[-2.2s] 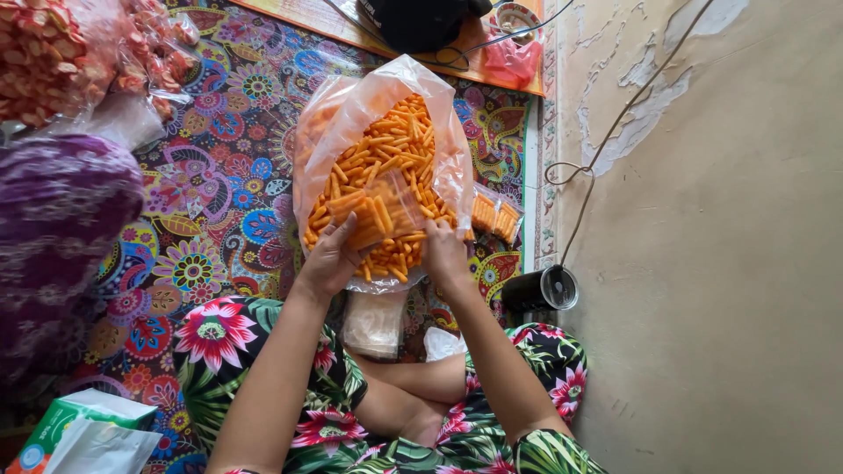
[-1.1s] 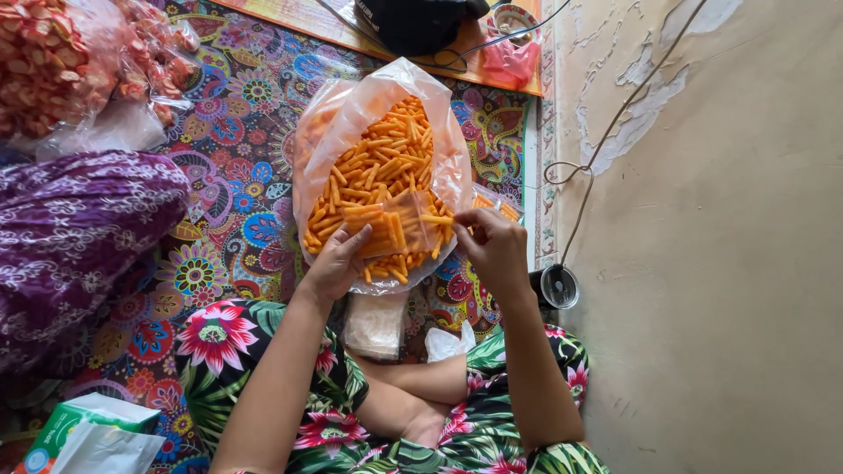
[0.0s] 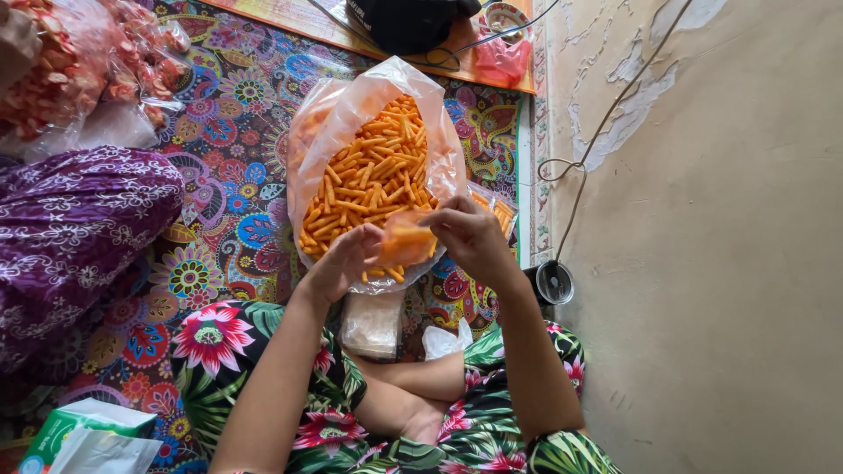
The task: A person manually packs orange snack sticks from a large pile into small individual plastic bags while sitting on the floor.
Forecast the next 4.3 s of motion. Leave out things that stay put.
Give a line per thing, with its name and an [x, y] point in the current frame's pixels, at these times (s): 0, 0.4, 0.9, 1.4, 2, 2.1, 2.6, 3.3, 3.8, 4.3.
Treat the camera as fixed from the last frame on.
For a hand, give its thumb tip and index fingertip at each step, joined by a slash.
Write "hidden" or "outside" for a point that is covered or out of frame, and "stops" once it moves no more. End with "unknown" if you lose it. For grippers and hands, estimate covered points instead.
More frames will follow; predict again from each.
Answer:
small clear bag of snack sticks: [403, 241] [390, 256] [388, 256] [389, 257] [391, 254] [391, 254] [385, 251] [479, 215] [468, 217] [476, 217]
filled snack packet: [502, 215] [502, 215] [502, 215] [502, 215] [502, 215] [502, 215] [502, 215] [502, 215] [509, 206] [521, 221]
left hand: [366, 231]/[383, 231] [398, 248]/[397, 243] [401, 247]/[401, 232] [402, 249]/[398, 241] [389, 241]/[390, 237] [391, 241]/[392, 239] [386, 231]/[393, 236] [309, 179]/[311, 151] [295, 183]/[293, 157] [285, 179]/[284, 151]
right hand: [429, 227]/[419, 228] [413, 240]/[413, 228] [411, 242]/[411, 238] [407, 245]/[407, 243] [412, 244]/[414, 243] [412, 245]/[413, 245] [419, 240]/[422, 244] [496, 214]/[497, 209] [483, 211]/[482, 197] [468, 220]/[487, 223]

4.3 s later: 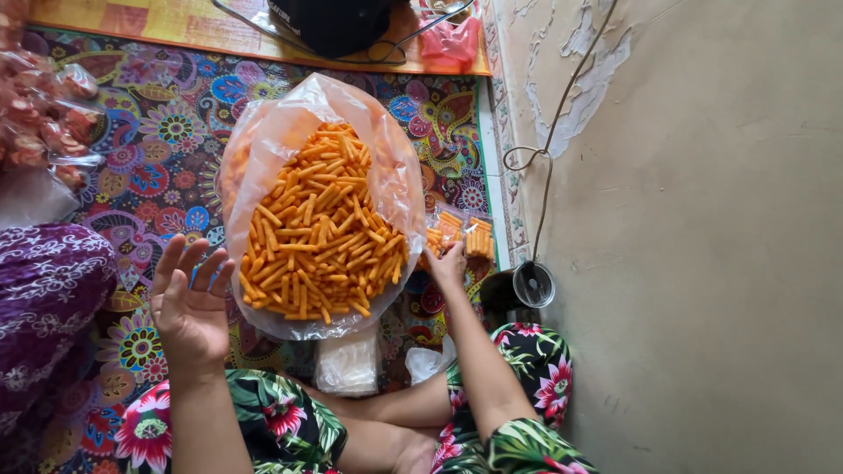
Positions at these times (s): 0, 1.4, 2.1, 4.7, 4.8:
small clear bag of snack sticks: [439, 238] [431, 247] [428, 259] stops
filled snack packet: [450, 222] [459, 242] [454, 243] [454, 259] [454, 259]
filled snack packet: [479, 237] [479, 237] [486, 239] [482, 258] [482, 258]
left hand: [177, 274]/[175, 240] [174, 272]/[171, 239] [166, 277]/[159, 244] [250, 262]/[272, 269] [237, 265]/[263, 287]
right hand: [428, 245]/[449, 244] [415, 262]/[421, 239] [450, 248]/[465, 232] outside [491, 459]/[499, 471]

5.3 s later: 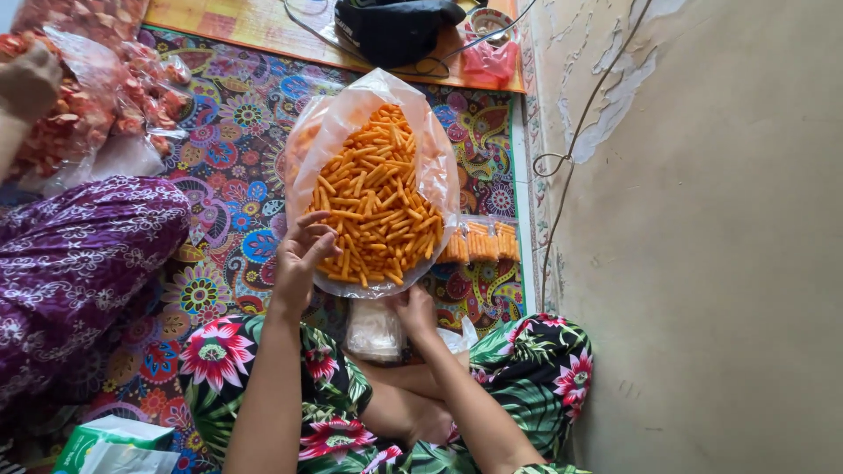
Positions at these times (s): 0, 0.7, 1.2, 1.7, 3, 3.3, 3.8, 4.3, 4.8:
small clear zip bag: [378, 324] [386, 279] [383, 278] [381, 250] [390, 269] [395, 279] [397, 277] [394, 279] [343, 257]
left hand: [331, 236]/[324, 212] [381, 277]/[385, 255] [385, 271]/[385, 264] [389, 257]/[385, 248] [393, 269]/[391, 275] [391, 281]/[387, 286] [416, 288]/[406, 263] [410, 291]/[404, 245] [310, 232]/[351, 220]
right hand: [390, 299]/[400, 293] [408, 293]/[417, 290] [400, 265]/[399, 263] [383, 251]/[384, 251] [396, 279]/[401, 273] [413, 276]/[405, 280] [406, 282]/[414, 284] [390, 268]/[394, 276] [422, 227]/[418, 218]

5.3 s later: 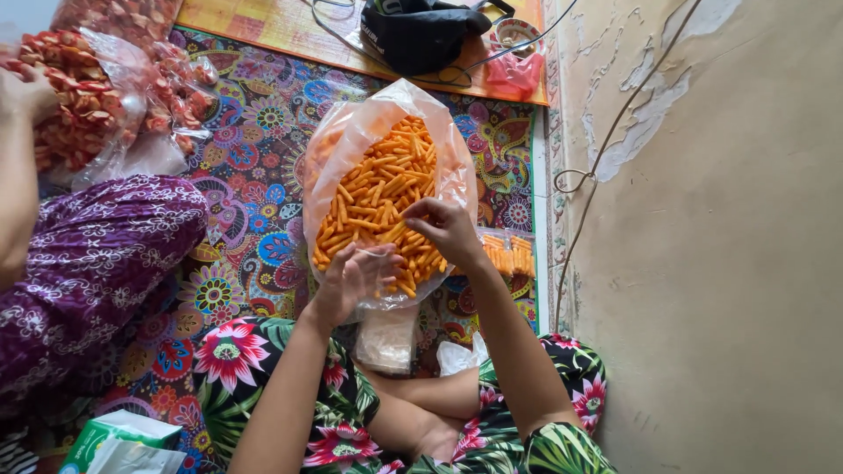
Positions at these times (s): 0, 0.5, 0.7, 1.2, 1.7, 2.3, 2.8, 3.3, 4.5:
small clear zip bag: [371, 274] [384, 286] [386, 284] [385, 285] [366, 275] [377, 291] [381, 303] [379, 298] [372, 295]
orange snack stick: [394, 232] [383, 283] [382, 286] [385, 298] [372, 288] [371, 309] [375, 321] hidden hidden
orange snack stick: hidden hidden hidden hidden hidden [406, 254] [383, 282] hidden hidden
left hand: [350, 241]/[389, 246] [376, 254]/[401, 269] [378, 250]/[407, 263] [388, 247]/[406, 268] [342, 232]/[380, 234] [367, 248]/[402, 262] [376, 256]/[407, 274] [376, 245]/[398, 283] [359, 241]/[394, 262]
right hand: [404, 224]/[404, 216] [391, 262]/[392, 266] [395, 240]/[386, 269] [386, 253]/[386, 289] [401, 287]/[413, 276] [418, 250]/[418, 241] [395, 274]/[391, 266] [390, 258]/[383, 266] [365, 224]/[368, 211]

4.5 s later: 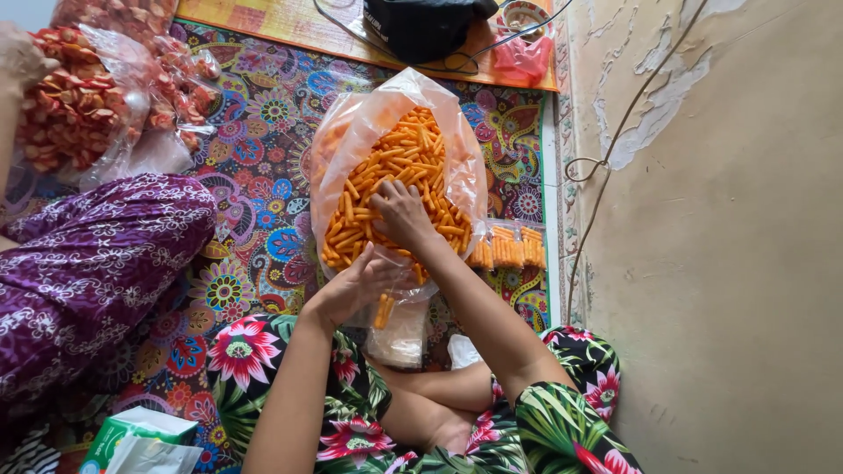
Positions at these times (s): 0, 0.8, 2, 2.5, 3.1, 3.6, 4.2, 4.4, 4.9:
small clear zip bag: [383, 292] [399, 303] [401, 307] [400, 307] [397, 306] [396, 306] [387, 294] stops
bunch of orange snack sticks: hidden [404, 270] [397, 292] [392, 297] hidden hidden hidden hidden hidden
left hand: [370, 238]/[405, 258] [380, 250]/[422, 276] [383, 252]/[424, 280] [381, 252]/[422, 275] [379, 249]/[420, 275] [381, 250]/[420, 274] [370, 242]/[407, 262] [370, 243]/[408, 262] [372, 244]/[415, 261]
right hand: [375, 219]/[378, 207] [419, 265]/[402, 258] [409, 278]/[412, 273] [402, 284]/[409, 276] [400, 263]/[396, 286] [411, 224]/[398, 238] [386, 213]/[395, 200] [385, 214]/[391, 205] [412, 242]/[412, 229]

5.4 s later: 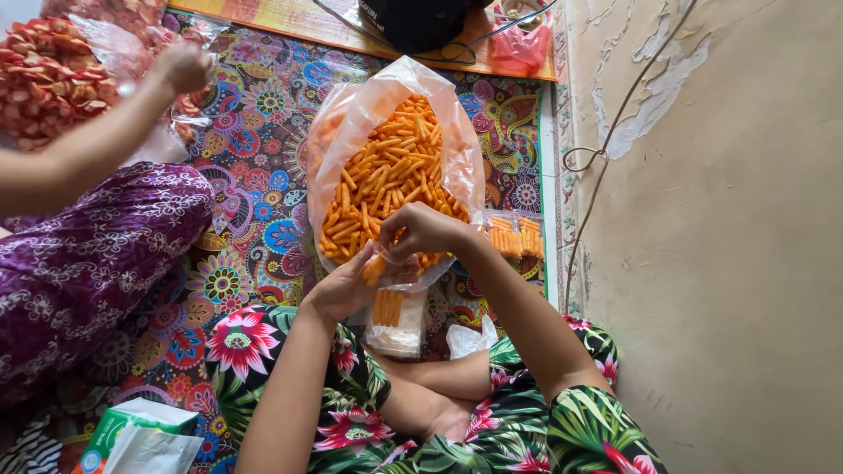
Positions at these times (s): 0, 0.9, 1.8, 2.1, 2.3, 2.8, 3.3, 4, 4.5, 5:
bunch of orange snack sticks: hidden hidden hidden hidden hidden hidden hidden hidden [415, 250] [402, 266]
left hand: [369, 237]/[405, 251] [363, 227]/[395, 254] [363, 234]/[397, 251] [369, 235]/[409, 257] [374, 237]/[413, 260] [370, 237]/[408, 257] [380, 246]/[415, 267] [392, 261]/[421, 280] [392, 250]/[424, 271] [391, 249]/[416, 265]
right hand: [394, 257]/[387, 252] [386, 226]/[377, 249] [383, 228]/[360, 231] [397, 200]/[371, 220] [388, 186]/[388, 185] [378, 197]/[383, 190] [385, 212]/[379, 201] [379, 228]/[376, 223] [419, 244]/[414, 236] [403, 255]/[401, 248]

